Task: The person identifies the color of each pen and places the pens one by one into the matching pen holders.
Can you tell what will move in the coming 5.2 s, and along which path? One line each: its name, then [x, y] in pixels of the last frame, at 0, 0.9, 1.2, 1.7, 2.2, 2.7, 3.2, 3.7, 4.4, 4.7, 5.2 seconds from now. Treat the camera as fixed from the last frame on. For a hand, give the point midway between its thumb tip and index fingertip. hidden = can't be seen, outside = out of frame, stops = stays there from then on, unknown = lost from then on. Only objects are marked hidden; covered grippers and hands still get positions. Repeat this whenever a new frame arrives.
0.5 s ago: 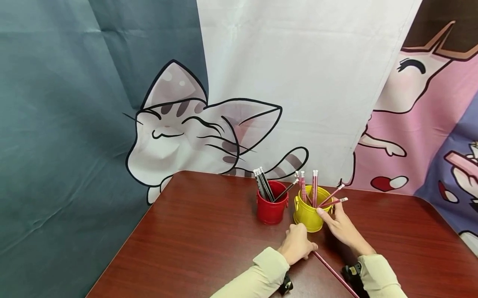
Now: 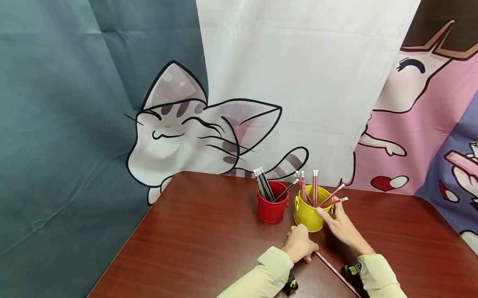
red striped pencil with white eraser: [334, 271] [309, 267] [307, 262] [308, 255] [308, 243] [305, 239] [306, 238] [312, 218] [316, 180] [314, 170] [311, 177]
left hand: [313, 250] [309, 242] [309, 237] [312, 231] [314, 224] [312, 224] [312, 222] [318, 202] [323, 163] [321, 152] [318, 161]

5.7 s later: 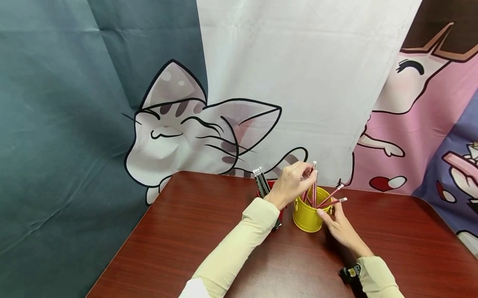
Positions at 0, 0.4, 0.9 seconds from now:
red striped pencil with white eraser: [308, 186] [308, 194] [306, 198]
left hand: [314, 173] [311, 186] [306, 193]

